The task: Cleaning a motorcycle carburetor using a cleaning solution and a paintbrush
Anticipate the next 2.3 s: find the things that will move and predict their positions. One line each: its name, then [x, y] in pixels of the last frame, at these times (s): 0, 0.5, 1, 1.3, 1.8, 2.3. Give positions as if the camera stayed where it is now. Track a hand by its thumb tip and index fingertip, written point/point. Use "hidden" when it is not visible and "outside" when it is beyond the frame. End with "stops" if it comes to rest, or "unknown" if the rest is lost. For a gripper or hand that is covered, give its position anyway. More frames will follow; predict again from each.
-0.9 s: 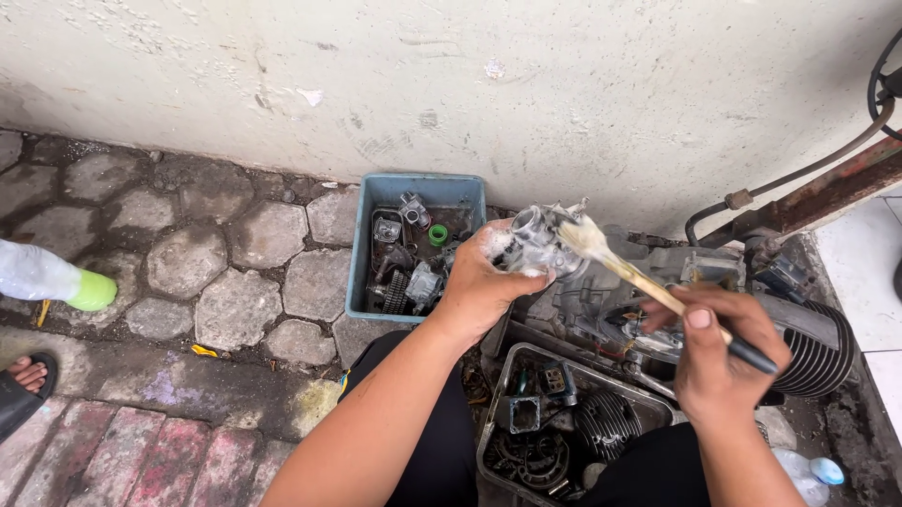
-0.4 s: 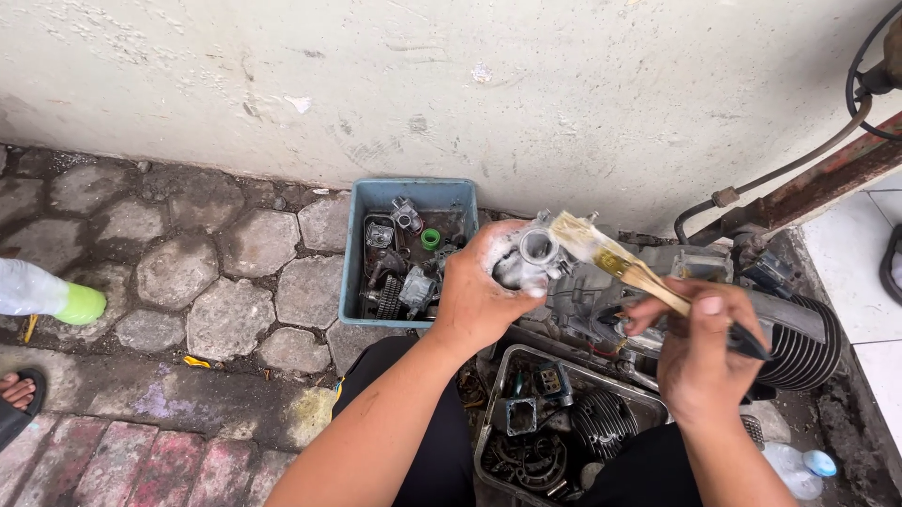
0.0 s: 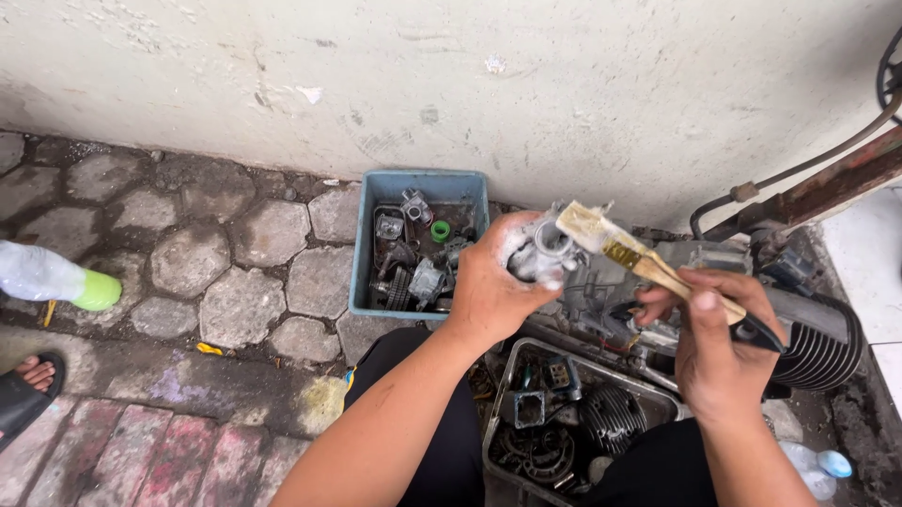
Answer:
soapy metal carburetor: [543, 248] [540, 237] [537, 227] [536, 223] [540, 218] [539, 211]
wooden paintbrush with black tip: [667, 276] [675, 310] [651, 299] [657, 317] [686, 306] [706, 293]
left hand: [564, 286]/[546, 221] [556, 277]/[539, 219] [552, 261]/[526, 218] [547, 258]/[516, 211] [542, 247]/[519, 212] [540, 248]/[549, 242]
right hand: [699, 296]/[686, 283] [696, 325]/[691, 315] [667, 324]/[662, 313] [667, 327]/[662, 324] [715, 308]/[706, 315] [746, 309]/[737, 307]

